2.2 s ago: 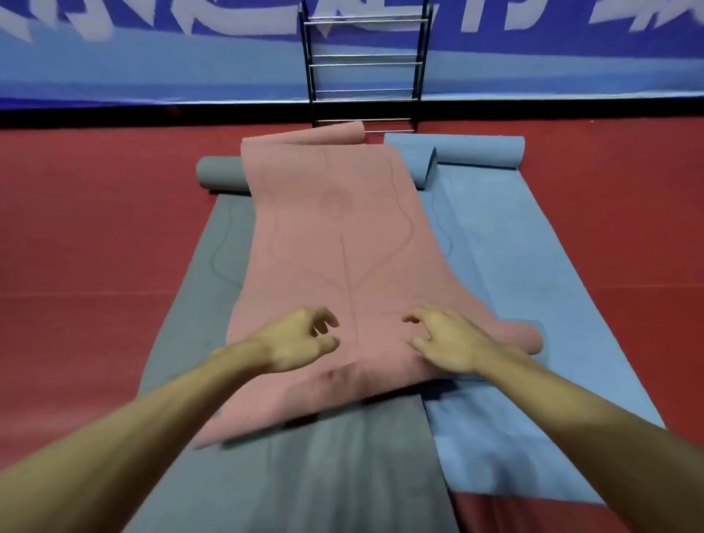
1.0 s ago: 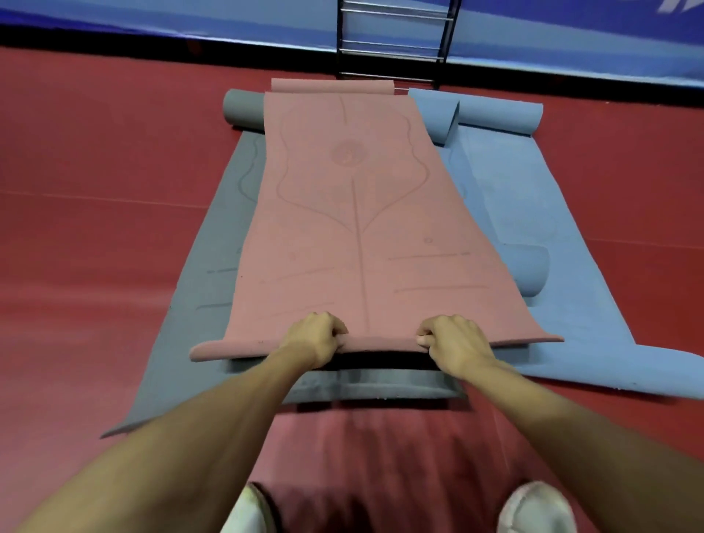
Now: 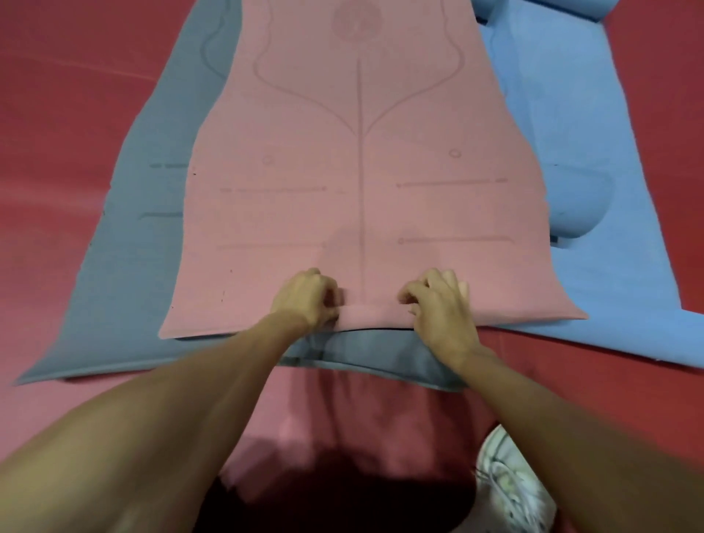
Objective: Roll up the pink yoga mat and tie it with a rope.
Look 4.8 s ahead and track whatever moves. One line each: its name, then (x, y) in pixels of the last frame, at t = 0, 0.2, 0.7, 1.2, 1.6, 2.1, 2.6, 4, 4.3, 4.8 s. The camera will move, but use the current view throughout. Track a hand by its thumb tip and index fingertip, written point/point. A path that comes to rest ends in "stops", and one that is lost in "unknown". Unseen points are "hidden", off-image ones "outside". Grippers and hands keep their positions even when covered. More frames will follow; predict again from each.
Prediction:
pink yoga mat: (361, 181) (361, 185) (362, 192) (361, 192) (360, 181) (358, 180) (359, 176) (358, 164) (352, 193) (352, 202)
left hand: (337, 309)/(335, 301) (334, 305)/(337, 303) (323, 351)/(326, 326) (316, 322)/(336, 303) (318, 303)/(333, 298) (323, 303)/(332, 301) (331, 292)/(325, 287) (322, 302)/(334, 289) (319, 339)/(320, 333) (323, 325)/(330, 320)
right hand: (418, 309)/(403, 303) (407, 321)/(392, 324) (390, 354)/(389, 323) (405, 335)/(395, 322) (391, 299)/(387, 297) (390, 298)/(389, 307) (392, 295)/(396, 282) (386, 293)/(388, 287) (380, 330)/(380, 321) (396, 332)/(387, 336)

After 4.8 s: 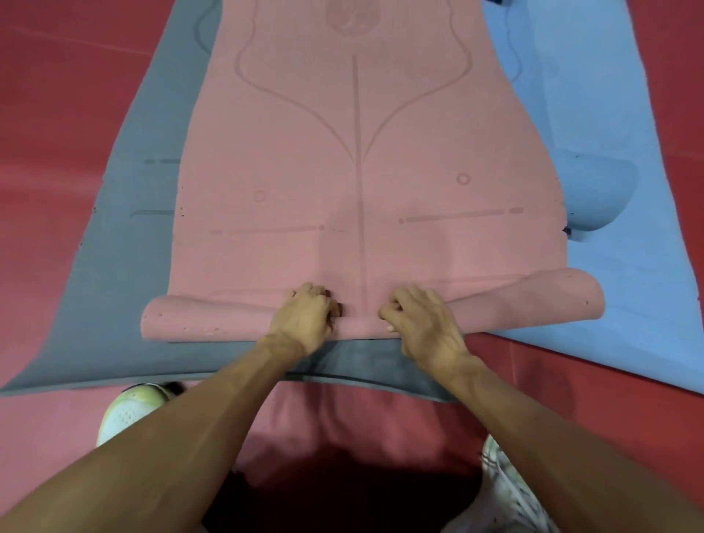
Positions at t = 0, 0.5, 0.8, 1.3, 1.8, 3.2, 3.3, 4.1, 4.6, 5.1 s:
pink yoga mat: (361, 187) (362, 190) (361, 186) (361, 174) (359, 168) (359, 151) (360, 150) (361, 147) (359, 140) (361, 137)
left hand: (330, 313)/(336, 308) (328, 321)/(331, 311) (331, 305)/(334, 303) (330, 303)/(349, 286) (335, 297)/(349, 288) (327, 266)/(345, 260) (324, 264)/(335, 259) (327, 273)/(341, 239) (324, 244)/(341, 227) (330, 249)/(336, 226)
right hand: (404, 321)/(395, 324) (404, 360)/(398, 338) (405, 329)/(396, 322) (382, 291)/(375, 279) (408, 327)/(397, 283) (390, 316)/(389, 269) (382, 313)/(385, 267) (374, 252)/(372, 236) (397, 281)/(393, 237) (376, 261)/(380, 232)

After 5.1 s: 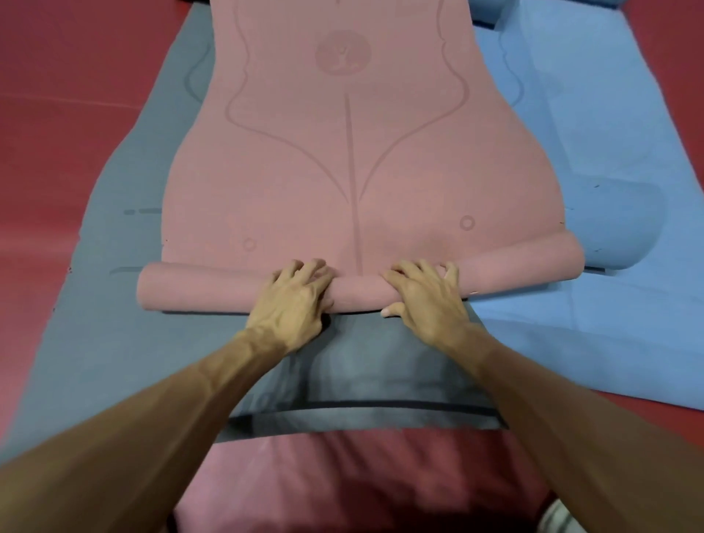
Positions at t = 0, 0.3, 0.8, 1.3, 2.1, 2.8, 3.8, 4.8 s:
pink yoga mat: (354, 176) (354, 172) (340, 183) (331, 222) (334, 205) (337, 193) (336, 182) (340, 168)
left hand: (327, 301)/(333, 274) (329, 313)/(328, 276) (305, 380)/(314, 340) (304, 399)/(317, 362) (316, 365)/(309, 335) (309, 339)/(325, 314) (317, 319)/(322, 280) (282, 326)/(287, 272)
right hand: (381, 310)/(384, 277) (381, 297)/(391, 280) (373, 371)/(383, 328) (381, 409)/(378, 356) (392, 350)/(365, 329) (381, 364)/(375, 303) (362, 307)/(367, 281) (347, 305)/(364, 255)

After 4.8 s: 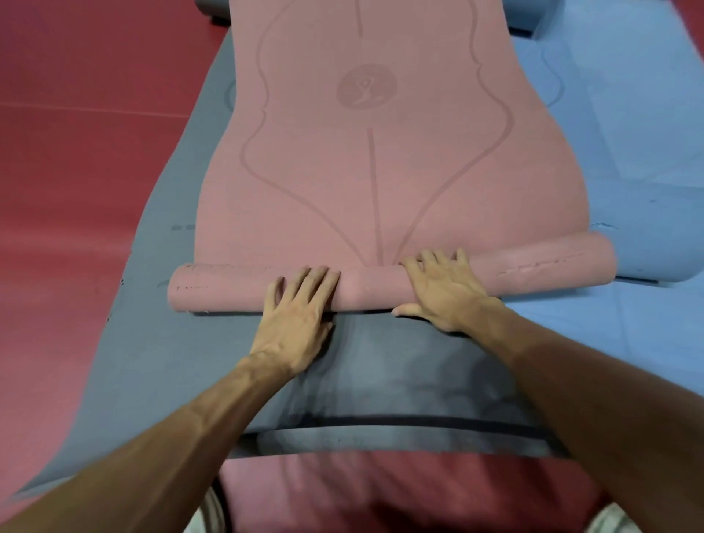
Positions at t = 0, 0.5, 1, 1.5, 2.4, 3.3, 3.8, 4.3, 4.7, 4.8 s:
pink yoga mat: (383, 170) (374, 162) (354, 207) (348, 198) (352, 190) (354, 183) (350, 168) (335, 205) (339, 200) (340, 193)
left hand: (324, 324)/(329, 272) (333, 324)/(321, 261) (323, 389)/(340, 342) (334, 383)/(346, 334) (338, 331)/(339, 290) (335, 272)/(319, 269) (323, 312)/(312, 278) (318, 362)/(317, 322) (326, 320)/(322, 299) (325, 307)/(319, 285)
right hand: (388, 304)/(403, 256) (385, 304)/(404, 264) (376, 396)/(391, 340) (380, 395)/(391, 324) (365, 324)/(378, 286) (385, 335)/(396, 267) (372, 321)/(390, 271) (370, 388)/(381, 330) (360, 367)/(376, 309) (364, 365)/(381, 306)

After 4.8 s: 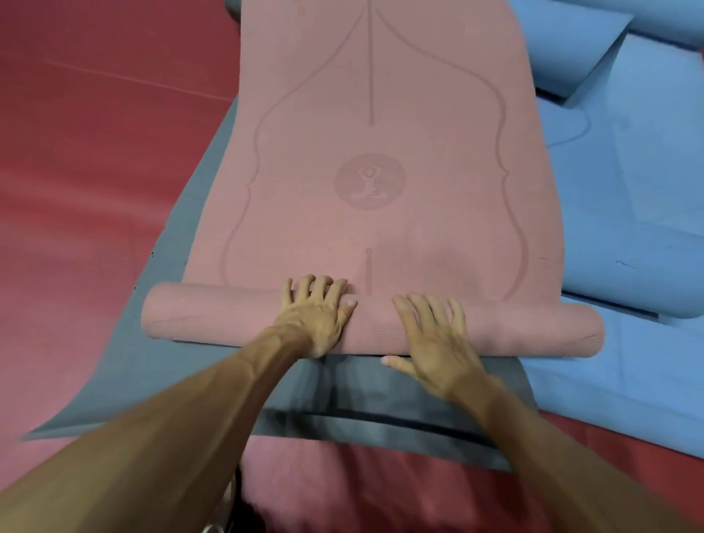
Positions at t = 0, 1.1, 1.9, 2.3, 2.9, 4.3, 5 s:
pink yoga mat: (380, 193) (362, 196) (359, 200) (357, 191) (363, 186) (343, 179) (329, 181)
left hand: (351, 297)/(345, 276) (326, 335)/(314, 329) (351, 308)/(330, 298) (336, 268)/(327, 285) (321, 308)/(307, 275) (305, 269)/(300, 271) (292, 336)/(282, 290)
right hand: (381, 355)/(401, 304) (373, 375)/(381, 328) (376, 343)/(389, 311) (365, 352)/(384, 279) (376, 324)/(375, 269) (366, 341)/(373, 261) (363, 362)/(355, 300)

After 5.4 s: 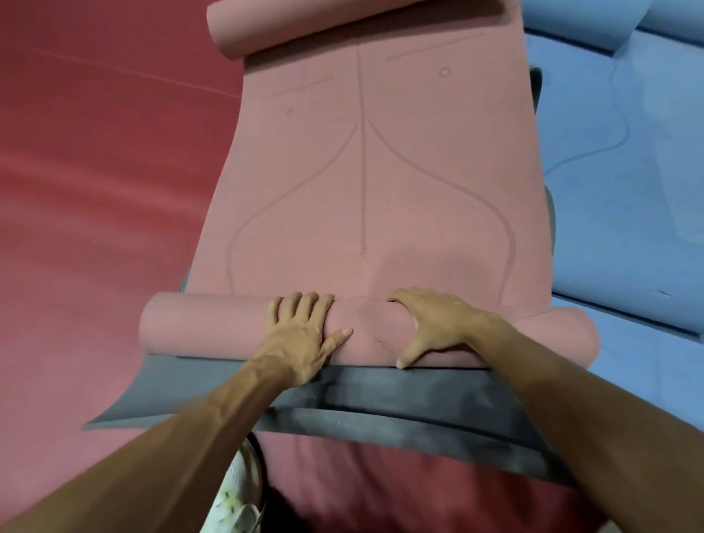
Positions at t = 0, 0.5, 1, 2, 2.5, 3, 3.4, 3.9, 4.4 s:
pink yoga mat: (376, 198) (374, 187) (375, 175) (367, 191) (369, 186) (376, 195) (375, 215) (371, 203) (370, 194)
left hand: (352, 332)/(330, 295) (347, 282)/(335, 273) (339, 301)/(326, 266) (342, 292)/(329, 281) (331, 256)/(323, 273) (336, 319)/(319, 297) (344, 335)/(328, 309) (350, 288)/(343, 277) (341, 275)/(338, 269)
right hand: (395, 366)/(387, 303) (407, 373)/(409, 290) (409, 336)/(396, 275) (389, 364)/(397, 289) (391, 341)/(388, 265) (392, 361)/(386, 296) (393, 368)/(382, 312) (385, 337)/(400, 287) (403, 350)/(401, 273)

